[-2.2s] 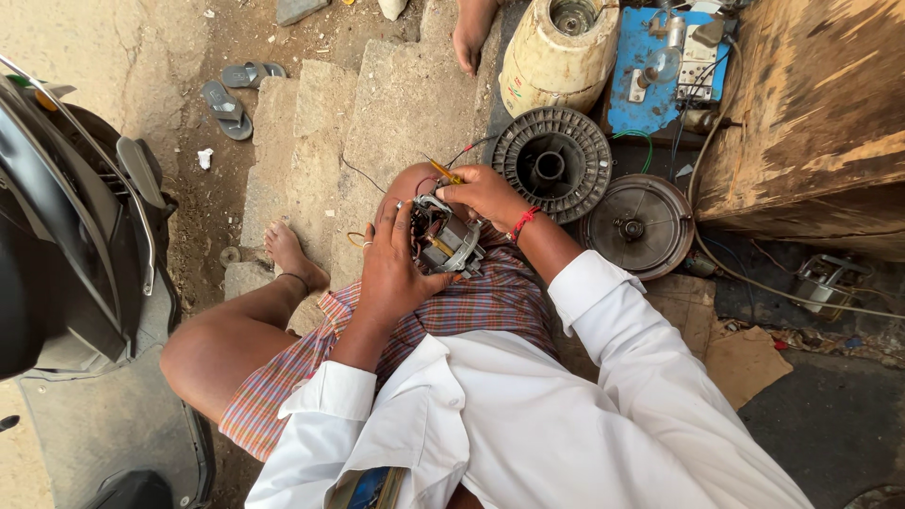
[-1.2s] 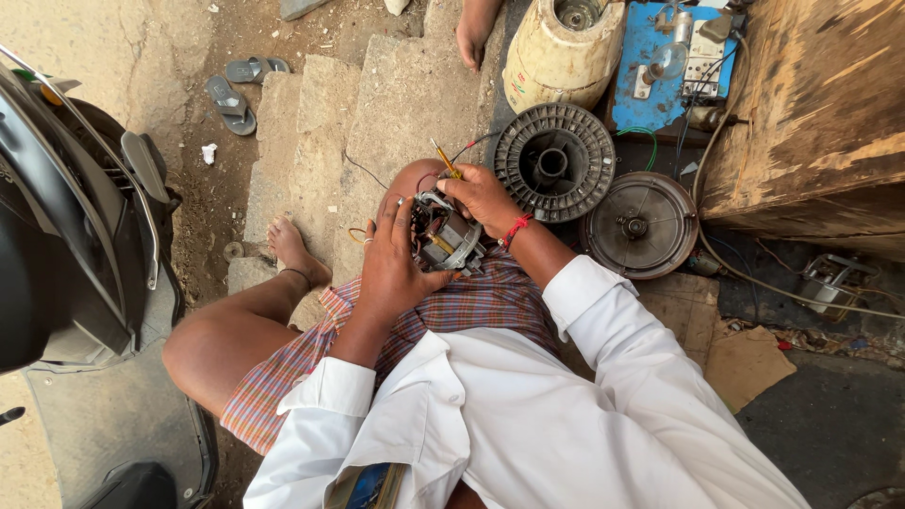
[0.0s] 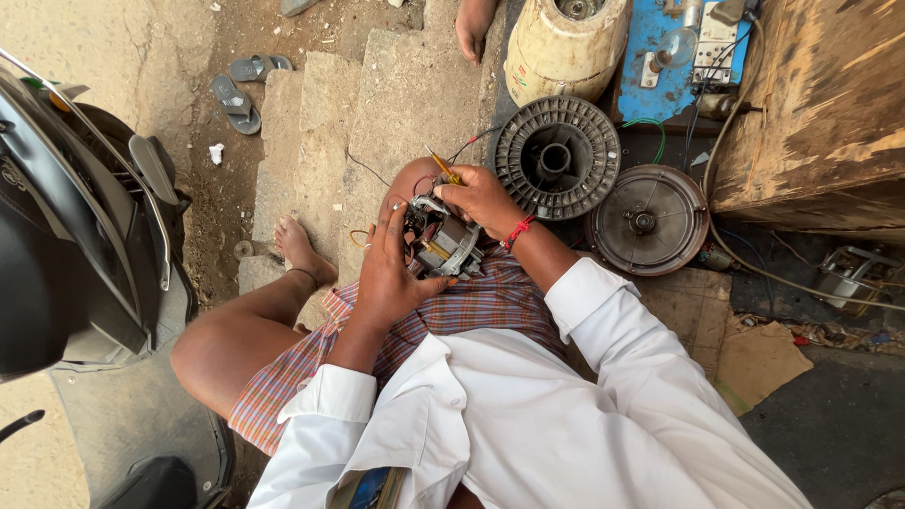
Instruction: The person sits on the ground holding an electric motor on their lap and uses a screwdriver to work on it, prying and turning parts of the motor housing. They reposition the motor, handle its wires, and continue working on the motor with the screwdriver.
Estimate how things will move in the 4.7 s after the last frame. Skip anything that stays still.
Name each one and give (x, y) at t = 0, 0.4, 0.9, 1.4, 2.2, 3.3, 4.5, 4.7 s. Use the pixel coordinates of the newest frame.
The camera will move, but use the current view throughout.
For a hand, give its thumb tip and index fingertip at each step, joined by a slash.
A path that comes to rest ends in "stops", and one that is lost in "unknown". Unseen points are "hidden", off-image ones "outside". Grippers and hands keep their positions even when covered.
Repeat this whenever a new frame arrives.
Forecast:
yellow screwdriver: (447, 168) (479, 166) (451, 225) (443, 221) (445, 225) (444, 238) (452, 241) (483, 226)
right hand: (432, 186)/(425, 179) (478, 174)/(480, 159) (464, 238)/(460, 216) (451, 233)/(457, 225) (454, 235)/(461, 231) (449, 245)/(456, 239) (453, 247)/(461, 241) (506, 235)/(497, 216)

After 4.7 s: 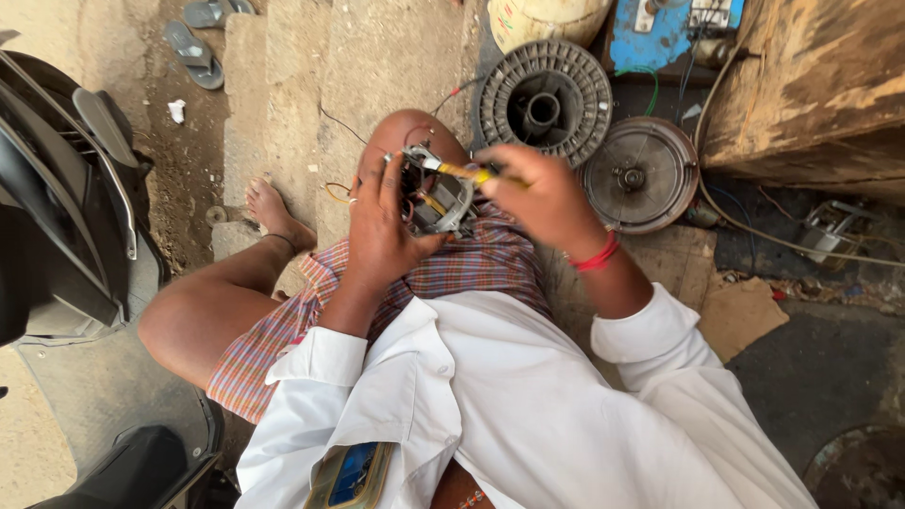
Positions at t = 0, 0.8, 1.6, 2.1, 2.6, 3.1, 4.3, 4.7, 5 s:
electric motor with wires: (436, 195) (417, 188) (411, 185) (404, 183) (387, 196) (393, 212) (431, 193) (446, 201) (440, 191)
yellow screwdriver: (470, 174) (471, 212) (469, 186) (464, 180) (455, 197) (473, 213) (485, 203) (517, 201) (506, 202)
left hand: (443, 240)/(397, 151) (431, 223)/(371, 149) (431, 220)/(370, 149) (425, 219)/(364, 151) (396, 222)/(341, 163) (385, 236)/(350, 178) (435, 242)/(405, 175) (452, 246)/(432, 183) (448, 238)/(418, 165)
right hand: (494, 183)/(484, 163) (456, 229)/(464, 210) (442, 213)/(453, 172) (437, 210)/(440, 177) (430, 227)/(428, 190) (447, 263)/(442, 185) (469, 213)/(466, 163) (491, 209)/(485, 189) (488, 212)/(485, 194)

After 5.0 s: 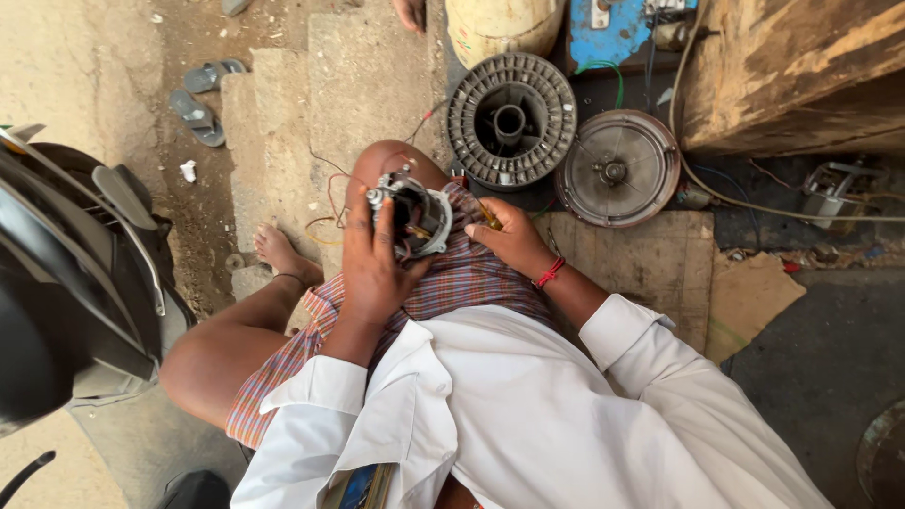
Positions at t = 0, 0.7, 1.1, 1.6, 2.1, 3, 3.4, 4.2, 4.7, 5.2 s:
electric motor with wires: (414, 216) (406, 217) (398, 216) (389, 212) (343, 222) (311, 239) (416, 184) (556, 176) (706, 147) (458, 243)
yellow screwdriver: (488, 215) (574, 258) (575, 264) (577, 272) stops
left hand: (432, 260)/(386, 196) (430, 258)/(375, 193) (423, 261)/(363, 197) (414, 245)/(346, 188) (353, 234)/(295, 205) (342, 270)/(243, 226) (427, 231)/(379, 177) (479, 293)/(459, 216) (315, 295)/(299, 273) (435, 323)/(418, 204)
right hand: (469, 229)/(465, 211) (578, 271)/(581, 254) (522, 251)/(531, 229) (430, 251)/(435, 218) (394, 245)/(391, 205) (360, 231)/(347, 211) (464, 204)/(437, 151) (605, 186)/(561, 147) (739, 171)/(710, 112) (497, 265)/(487, 198)

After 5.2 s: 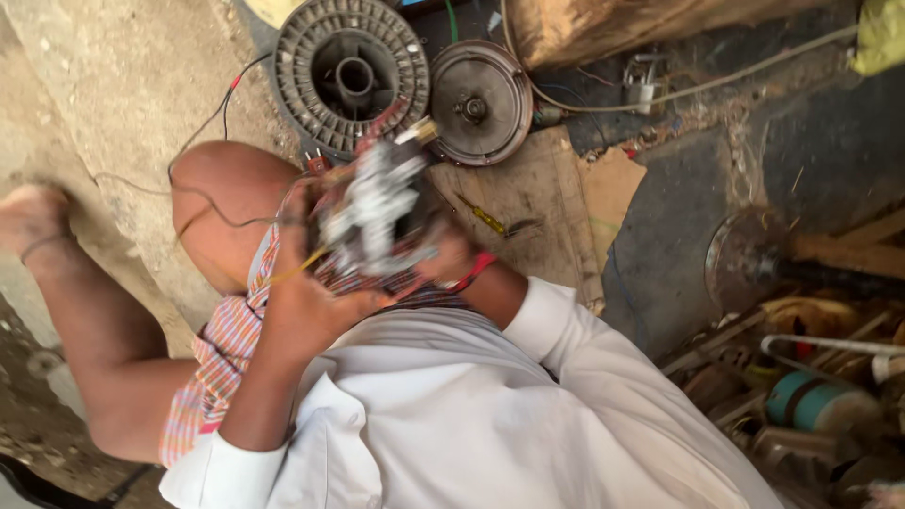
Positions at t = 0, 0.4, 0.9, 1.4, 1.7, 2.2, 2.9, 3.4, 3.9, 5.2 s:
electric motor with wires: (376, 212) (313, 253) (285, 252) (288, 252) (290, 247) (295, 245) (294, 248) (287, 248) stops
round clear lid with hub: (477, 105) (477, 105) (477, 105) (474, 96) (475, 94) (502, 91) (495, 96) (475, 88) (473, 96) (656, 198)
round pink-rimmed lid: hidden hidden hidden hidden hidden (444, 82) (444, 82) hidden hidden (615, 196)
left hand: (392, 306)/(312, 180) (348, 297)/(315, 248) (317, 292)/(277, 235) (316, 287)/(284, 243) (320, 282)/(285, 235) (323, 280)/(297, 239) (322, 285)/(292, 237) (312, 281)/(285, 232) (308, 277)/(282, 231) (305, 280)/(274, 237)
right hand: (427, 221)/(382, 154) (360, 264)/(329, 193) (401, 181)/(389, 157) (496, 112)/(516, 111) (500, 107)/(501, 105) (513, 104)/(513, 93) (524, 93)/(530, 82) (493, 91)/(515, 86) (490, 106)/(497, 98) (659, 208)/(654, 196)

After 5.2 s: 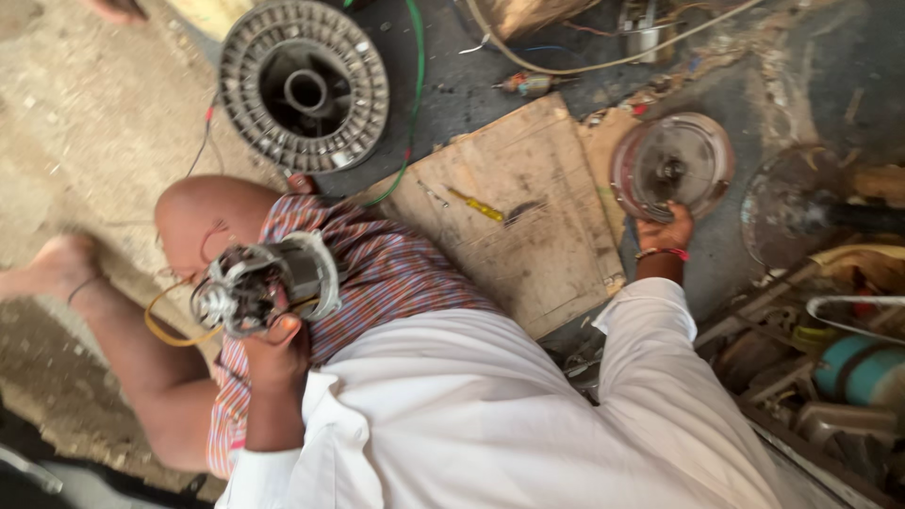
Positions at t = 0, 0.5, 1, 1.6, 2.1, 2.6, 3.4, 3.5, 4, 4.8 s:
electric motor with wires: (266, 286) (288, 282) (294, 279) (296, 269) (296, 265) (281, 277) (286, 285) (287, 285) (298, 288) (286, 253)
black plastic spool: (304, 89) (304, 89) (304, 89) (302, 70) outside (539, 65) (617, 127) (628, 122) (623, 114) (321, 67)
left hand: (291, 316)/(260, 273) (318, 315)/(295, 277) (323, 311)/(303, 277) (328, 306)/(311, 274) (318, 303)/(304, 257) (309, 316)/(266, 254) (309, 325)/(277, 259) (313, 328)/(286, 263) (332, 332)/(305, 278) (312, 291)/(269, 228)
right hand: (677, 178)/(671, 163) (695, 171)/(676, 175) (461, 70)/(466, 52) (322, 47)/(334, 17) outside (616, 20)/outside (693, 92)/(678, 40) (707, 92)/(690, 41) (693, 80)/(678, 46) (363, 28)/outside

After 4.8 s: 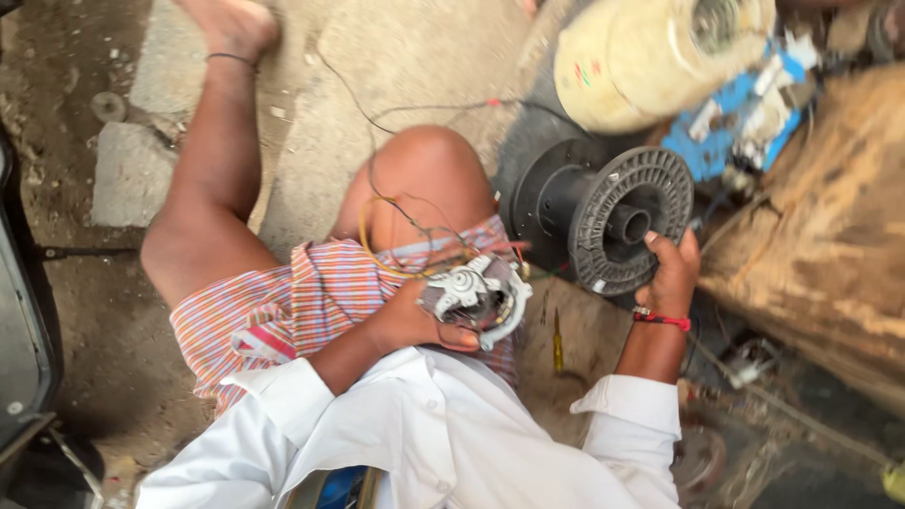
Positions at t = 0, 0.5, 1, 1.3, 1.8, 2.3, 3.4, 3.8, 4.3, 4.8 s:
electric motor with wires: (477, 297) (468, 294) (454, 294) (455, 296) (456, 314) (448, 312) (429, 299) (420, 290) (439, 300) (507, 335)
black plastic spool: (601, 215) (595, 187) (586, 174) (588, 178) (617, 238) (657, 379) (616, 228) stops
left hand: (471, 344)/(477, 264) (462, 339)/(478, 276) (446, 341)/(468, 267) (446, 344)/(465, 266) (449, 360)/(464, 284) (444, 361)/(449, 296) (425, 347)/(428, 284) (413, 335)/(409, 286) (436, 353)/(437, 313) (506, 388)/(497, 290)
right hand: (652, 236)/(661, 208) (632, 206)/(646, 194) (621, 188)/(637, 180) (619, 194)/(663, 194) (667, 262)/(685, 244) (700, 399)/(717, 378) (658, 240)/(680, 242) (658, 290)/(664, 283) (542, 337)/(548, 325) (575, 400)/(590, 382)

